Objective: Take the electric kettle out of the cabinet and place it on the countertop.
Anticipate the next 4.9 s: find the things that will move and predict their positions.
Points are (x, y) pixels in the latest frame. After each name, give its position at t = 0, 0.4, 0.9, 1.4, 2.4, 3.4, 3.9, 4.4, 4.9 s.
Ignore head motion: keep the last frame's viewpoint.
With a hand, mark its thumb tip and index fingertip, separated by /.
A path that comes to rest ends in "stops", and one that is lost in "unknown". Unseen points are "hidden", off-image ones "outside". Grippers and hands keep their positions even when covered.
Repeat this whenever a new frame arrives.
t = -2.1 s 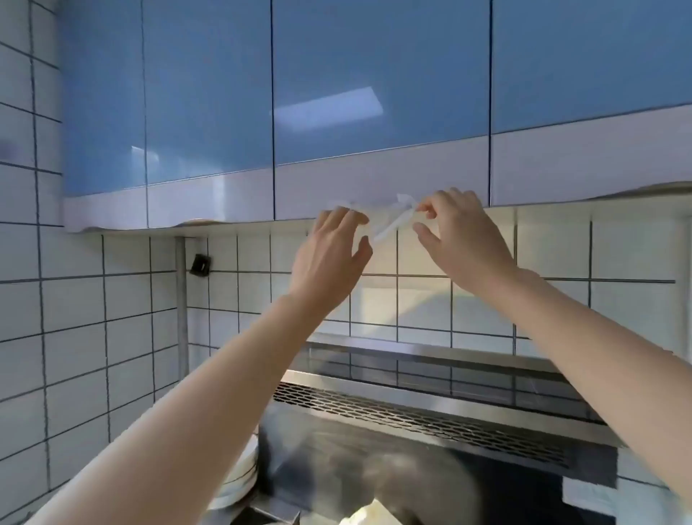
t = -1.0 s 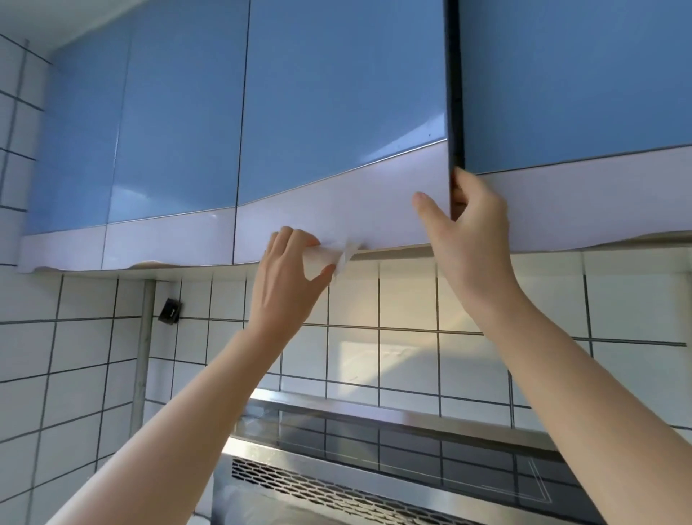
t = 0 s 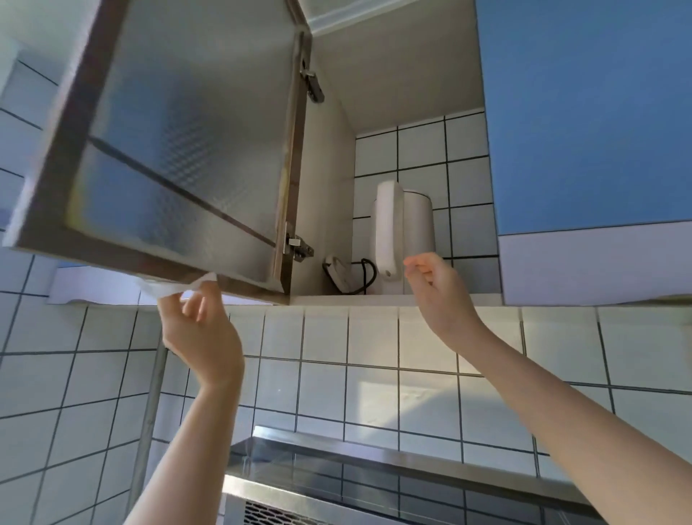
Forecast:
blue cabinet door with white pull tab: (178, 141) (160, 163) (213, 188) (213, 188) (213, 188) (213, 188) (213, 188) hidden hidden
white electric kettle: (403, 236) (397, 237) (398, 241) (404, 240) (409, 192) (205, 493) hidden hidden hidden
left hand: (204, 288)/(203, 280) (203, 287)/(191, 283) (346, 278)/(346, 272) (357, 231)/(360, 243) (370, 160)/(391, 183) (49, 418)/(56, 393) unknown
right hand: (408, 266)/(401, 263) (391, 238)/(389, 236) (383, 225)/(386, 230) (403, 202)/(403, 215) (444, 128)/(443, 162) (401, 360)/(353, 385) unknown

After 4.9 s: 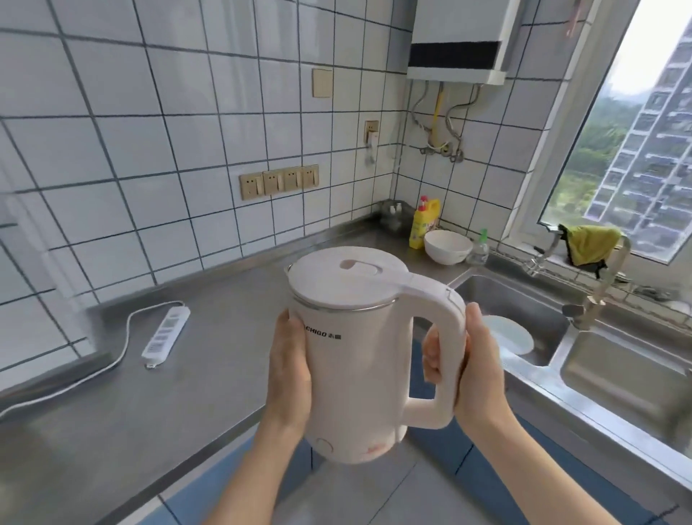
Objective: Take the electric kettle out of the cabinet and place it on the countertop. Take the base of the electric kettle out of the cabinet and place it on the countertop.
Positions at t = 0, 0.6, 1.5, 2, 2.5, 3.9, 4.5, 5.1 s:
white electric kettle: (355, 355) (271, 279) (258, 251) (294, 244) (303, 245) (305, 250) (305, 250) hidden
left hand: (295, 314)/(322, 308) (230, 267)/(244, 264) (224, 238)/(233, 248) (270, 229)/(273, 239) (284, 236)/(285, 244) (295, 270)/(298, 263) (310, 352)/(318, 346) outside
right hand: (462, 306)/(429, 358) (323, 237)/(316, 264) (288, 216)/(290, 231) (316, 220)/(321, 227) (326, 224)/(329, 229) (338, 260)/(334, 258) (352, 354)/(350, 349) outside

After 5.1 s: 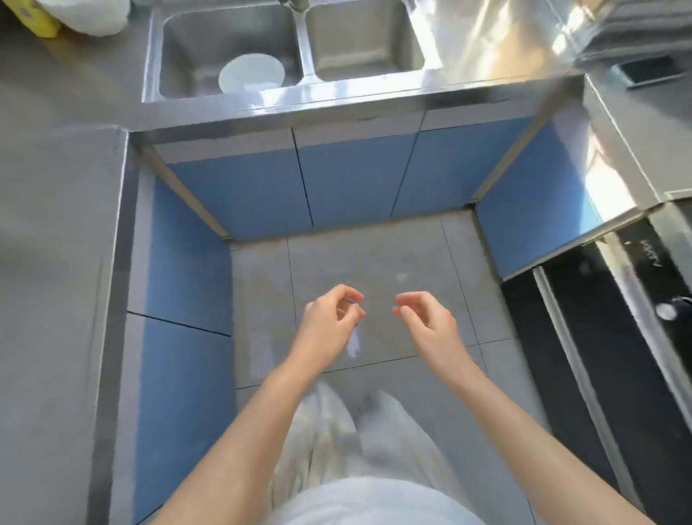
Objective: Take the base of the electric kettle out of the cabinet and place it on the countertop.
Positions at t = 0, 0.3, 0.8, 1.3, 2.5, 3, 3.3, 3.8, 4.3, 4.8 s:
left hand: (352, 311)/(364, 305) (490, 333)/(507, 332) outside outside unknown
right hand: (404, 309)/(396, 302) (544, 347)/(538, 337) outside outside unknown

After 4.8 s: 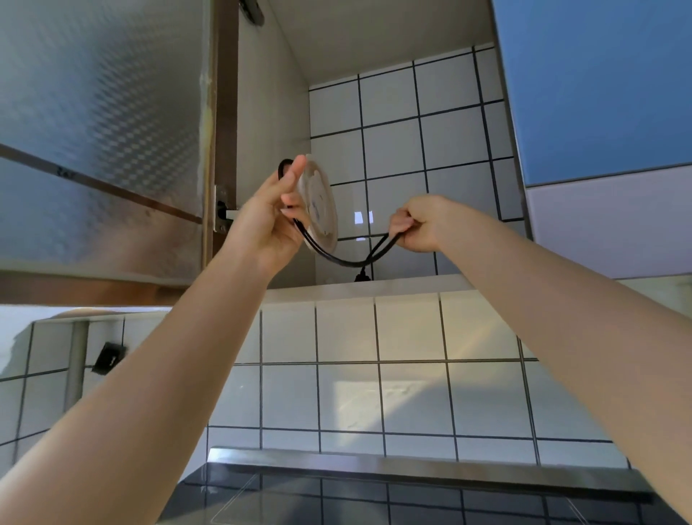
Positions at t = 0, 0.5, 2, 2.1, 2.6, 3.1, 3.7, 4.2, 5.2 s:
blue cabinet door with white pull tab: (103, 141) (103, 141) outside outside outside outside (382, 12) (397, 104) (436, 264)
round white kettle base with black cord: (316, 208) (326, 183) outside hidden hidden outside outside outside outside
left hand: (296, 175)/(310, 165) (308, 152)/(319, 139) outside outside outside outside (303, 495)/(354, 498) (326, 495)/(365, 470) outside
right hand: (407, 225)/(413, 208) (424, 136)/(398, 138) outside outside unknown

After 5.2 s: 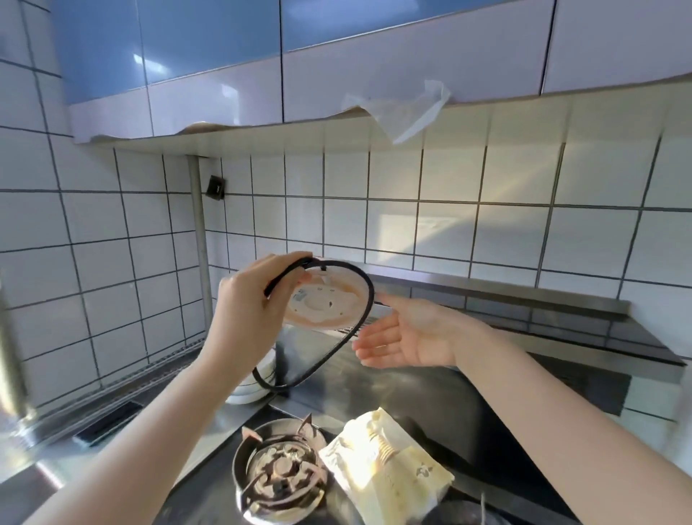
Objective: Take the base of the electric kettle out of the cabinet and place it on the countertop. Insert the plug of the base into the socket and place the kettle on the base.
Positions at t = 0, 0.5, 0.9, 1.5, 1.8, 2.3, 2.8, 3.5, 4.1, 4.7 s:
round white kettle base with black cord: (322, 297) (291, 394) outside outside hidden hidden hidden hidden hidden hidden
left hand: (296, 270)/(312, 250) (250, 473)/(264, 444) outside unknown
right hand: (369, 296)/(361, 340) (327, 394)/(317, 382) outside outside unknown

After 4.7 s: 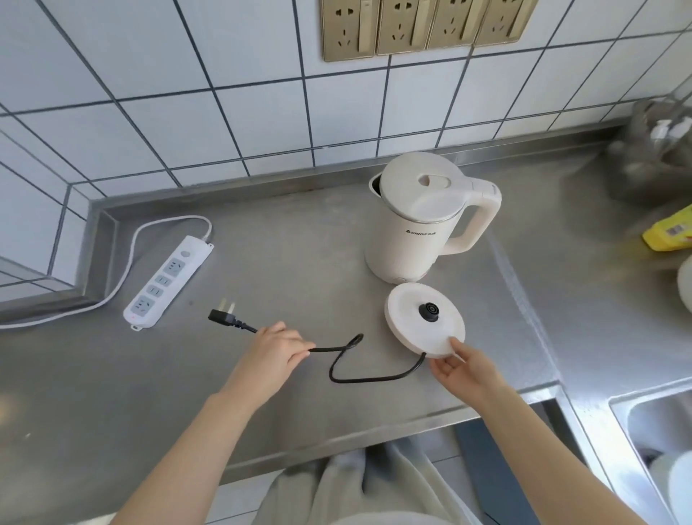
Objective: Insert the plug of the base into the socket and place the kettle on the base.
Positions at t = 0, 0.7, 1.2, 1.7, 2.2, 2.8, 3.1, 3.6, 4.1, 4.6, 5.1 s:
round white kettle base with black cord: (425, 319) (432, 326) (430, 317) (420, 318) (425, 339) (407, 355) (400, 357) (402, 366) (407, 368) (425, 332) (478, 315)
left hand: (309, 349)/(315, 343) (270, 315)/(281, 289) (322, 356)/(351, 361) (338, 272)/(353, 276) (333, 306)/(343, 299) (356, 331)/(362, 349) (362, 333)/(364, 330) (245, 265)/(248, 257) (237, 258)/(246, 252) (230, 262)/(237, 254) (231, 282)/(239, 272)
right hand: (443, 341)/(437, 343) (429, 376)/(423, 375) (411, 354)/(414, 347) (391, 335)/(399, 331) (384, 366)/(389, 362) (351, 317)/(355, 294) (347, 289)/(342, 296) (347, 307)/(340, 319) (412, 373)/(400, 350) (428, 324)/(424, 325) (479, 308)/(481, 308)

